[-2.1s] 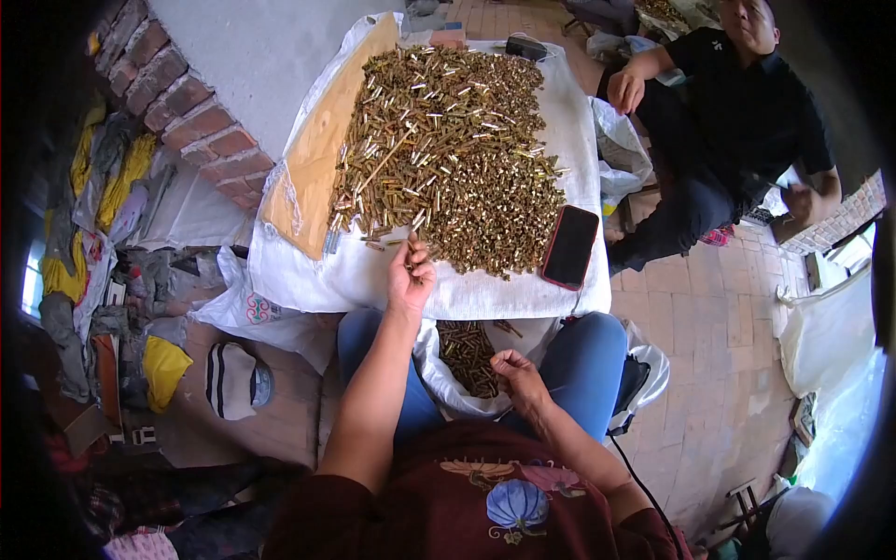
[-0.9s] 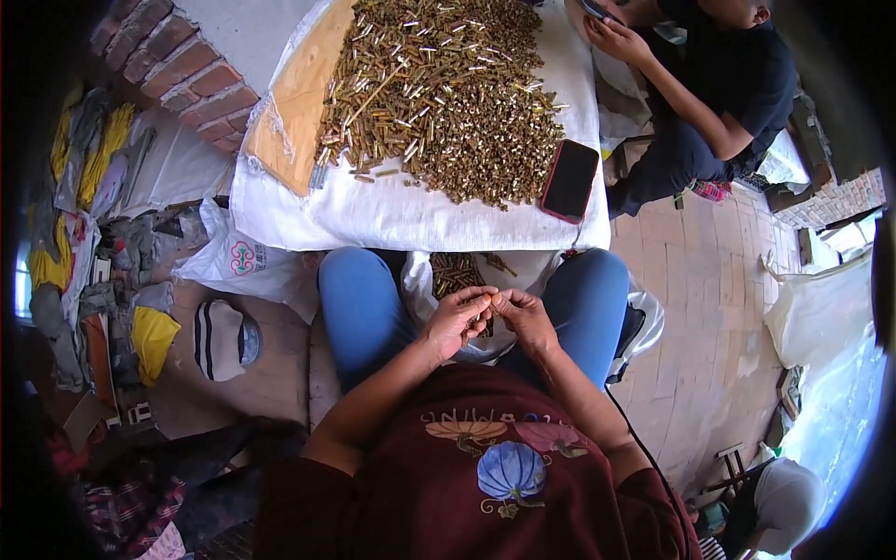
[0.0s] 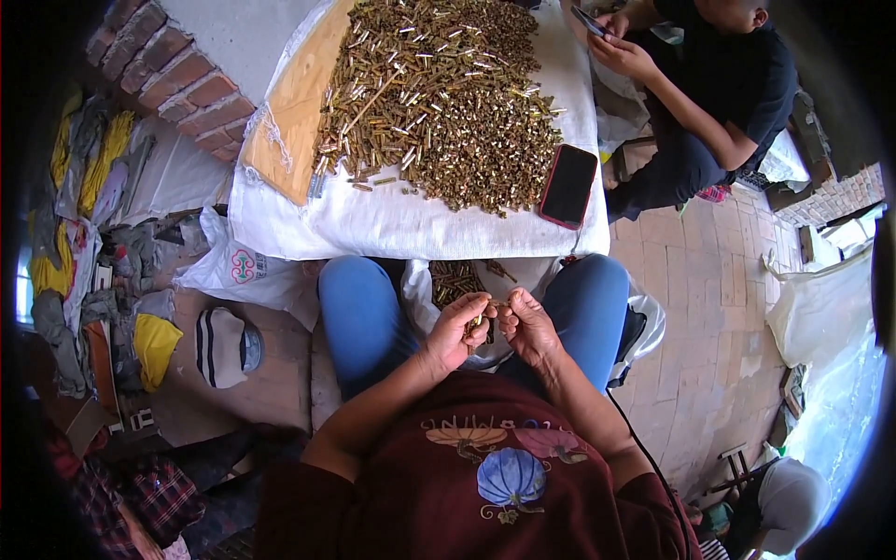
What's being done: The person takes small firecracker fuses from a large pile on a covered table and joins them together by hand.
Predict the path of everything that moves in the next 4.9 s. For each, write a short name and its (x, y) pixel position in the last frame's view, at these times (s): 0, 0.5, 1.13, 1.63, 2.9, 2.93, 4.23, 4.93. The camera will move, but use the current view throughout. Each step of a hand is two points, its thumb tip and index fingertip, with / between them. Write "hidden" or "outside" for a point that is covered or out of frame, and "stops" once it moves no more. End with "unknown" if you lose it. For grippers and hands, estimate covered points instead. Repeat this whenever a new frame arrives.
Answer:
handful of brass-colored tubes: (475, 325) (482, 324) (471, 321) (471, 316) (480, 329) (480, 330) (466, 311) (482, 303)
left hand: (480, 302)/(486, 299) (487, 302)/(491, 302) (465, 298)/(476, 299) (464, 295)/(471, 296) (480, 300)/(478, 305) (480, 299)/(477, 304) (460, 296)/(465, 289) (483, 291)/(487, 290)
right hand: (518, 293)/(513, 300) (516, 291)/(512, 300) (512, 297)/(506, 304) (503, 302)/(499, 306) (499, 298)/(497, 307) (500, 298)/(497, 306) (491, 243)/(497, 228) (474, 173)/(478, 167)

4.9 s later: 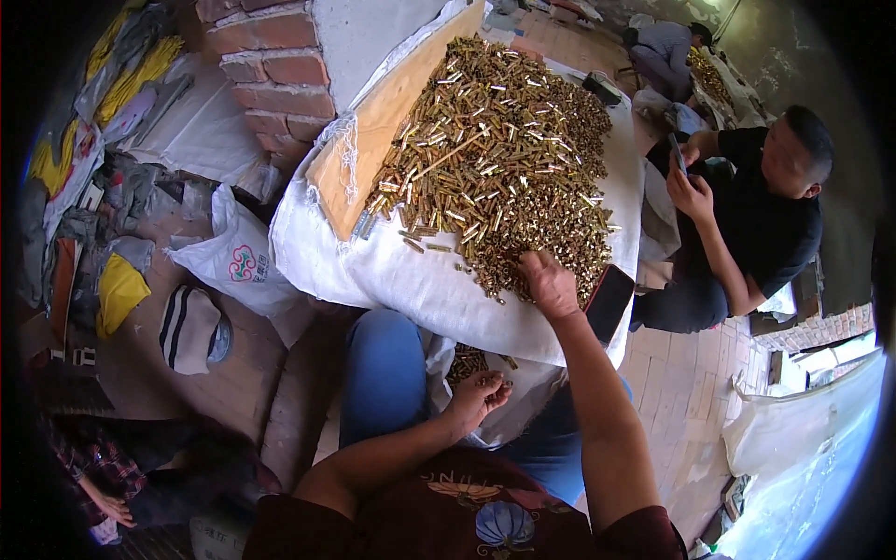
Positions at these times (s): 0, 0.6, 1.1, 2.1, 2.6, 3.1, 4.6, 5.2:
handful of brass-colored tubes: (493, 391) (477, 389) (481, 397) (482, 397) (480, 399) (484, 398) (478, 393) (471, 387)
handful of small brass-colored caps: (531, 266) (579, 261) (515, 405) stops
left hand: (498, 380)/(500, 379) (477, 372)/(481, 378) (485, 382)/(485, 386) (499, 389)/(492, 397) (494, 391)/(490, 397) (489, 384)/(492, 386) (491, 398)/(495, 381) (484, 388)/(487, 373)
right hand: (524, 267)/(530, 262) (589, 249)/(583, 246) (523, 388)/(517, 392) (521, 393)/(516, 397) (515, 395)/(513, 400) (521, 385)/(513, 392) (514, 394)/(510, 400) (519, 385)/(507, 388)

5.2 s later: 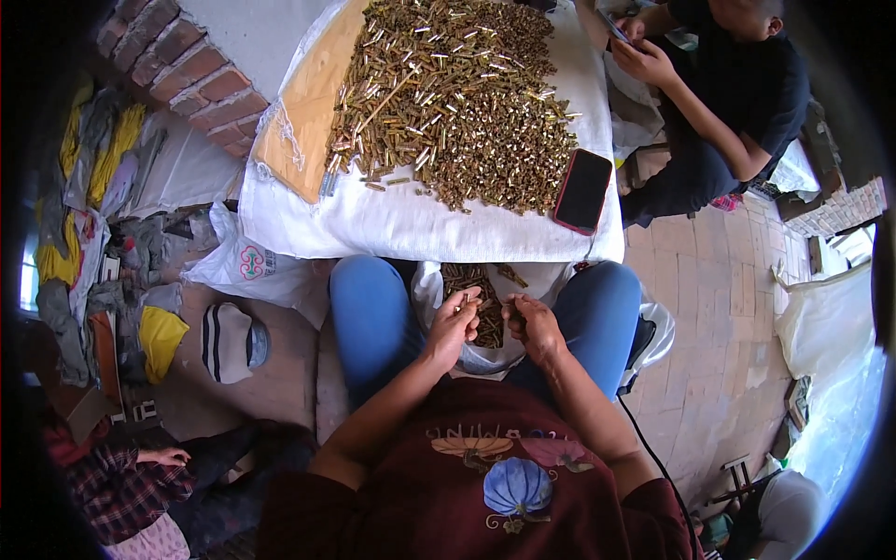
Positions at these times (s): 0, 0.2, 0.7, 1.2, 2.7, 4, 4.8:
left hand: (477, 303)/(481, 289) (478, 308)/(480, 295) (488, 313)/(485, 310) (491, 312)/(486, 316) (478, 314)/(481, 298) (482, 313)/(478, 291) (488, 312)/(485, 295)

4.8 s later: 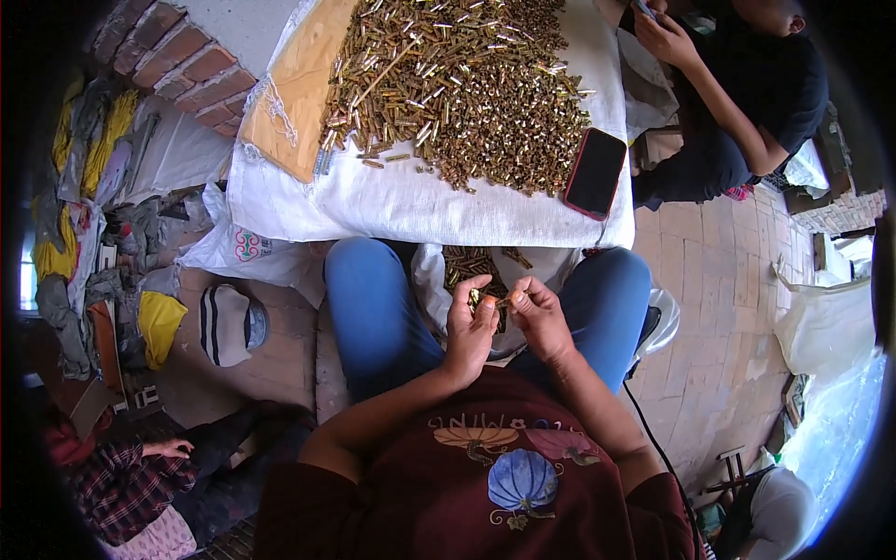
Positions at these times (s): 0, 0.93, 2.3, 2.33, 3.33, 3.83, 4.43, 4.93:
left hand: (492, 298)/(489, 280) (476, 291)/(470, 271) (496, 306)/(491, 299) (496, 303)/(492, 296) (490, 298)/(493, 285) (490, 299)/(494, 279) (484, 301)/(479, 281) (493, 300)/(496, 289)

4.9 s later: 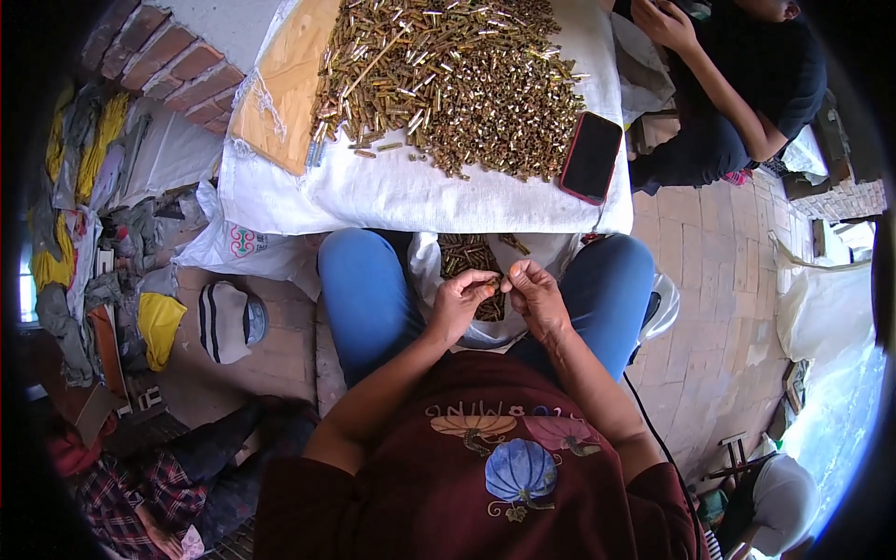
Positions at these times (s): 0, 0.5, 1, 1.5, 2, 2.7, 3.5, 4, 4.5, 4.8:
handful of small brass-colored caps: (512, 288) (510, 286) (509, 285) (517, 289) (507, 284) (501, 284) (504, 284) (501, 301) stops
handful of brass-colored tubes: hidden hidden hidden hidden (389, 119) (381, 128) (460, 294) (460, 301) (467, 308) (470, 305)
left hand: (490, 287)/(493, 276) (490, 287)/(491, 278) (490, 285)/(492, 279) (455, 216)/(454, 208) (427, 127)/(404, 111) (362, 110)/(371, 106) (456, 273)/(470, 276) (473, 295)/(480, 295) (461, 287)/(474, 286) (472, 298)/(483, 299)
right hand: (517, 266)/(512, 274) (512, 271)/(509, 278) (512, 270)/(510, 277) (524, 272)/(519, 275) (514, 268)/(510, 274) (510, 271)/(502, 274) (512, 268)/(506, 274) (500, 288)/(498, 296) (505, 283)/(504, 292) (509, 284)/(510, 297)

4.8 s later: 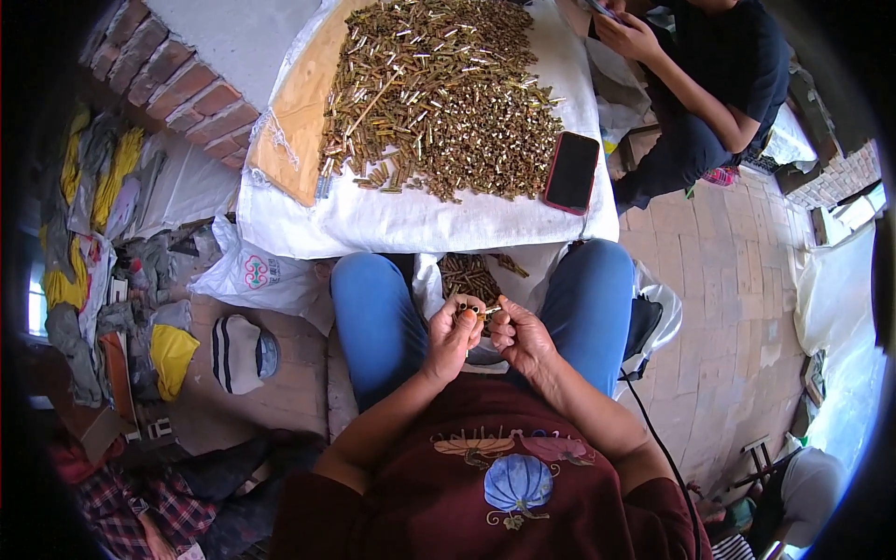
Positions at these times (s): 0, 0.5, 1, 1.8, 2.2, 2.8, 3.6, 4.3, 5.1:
handful of brass-colored tubes: (468, 315) (472, 320) (473, 322) (468, 326) (483, 333) (471, 326) (473, 339) (465, 322) (460, 306)
left hand: (468, 307)/(479, 310) (477, 321)/(486, 318) (478, 319)/(487, 320) (465, 302)/(483, 299) (487, 317)/(499, 321) (469, 303)/(477, 307) (476, 313)/(483, 319) (480, 315)/(482, 316) (453, 289)/(465, 288)
right hand: (505, 297)/(507, 309) (508, 302)/(501, 311) (507, 308)/(501, 317) (509, 302)/(503, 305) (492, 310)/(492, 311) (505, 300)/(502, 311) (511, 298)/(505, 304) (504, 301)/(502, 310) (500, 266)/(510, 262)

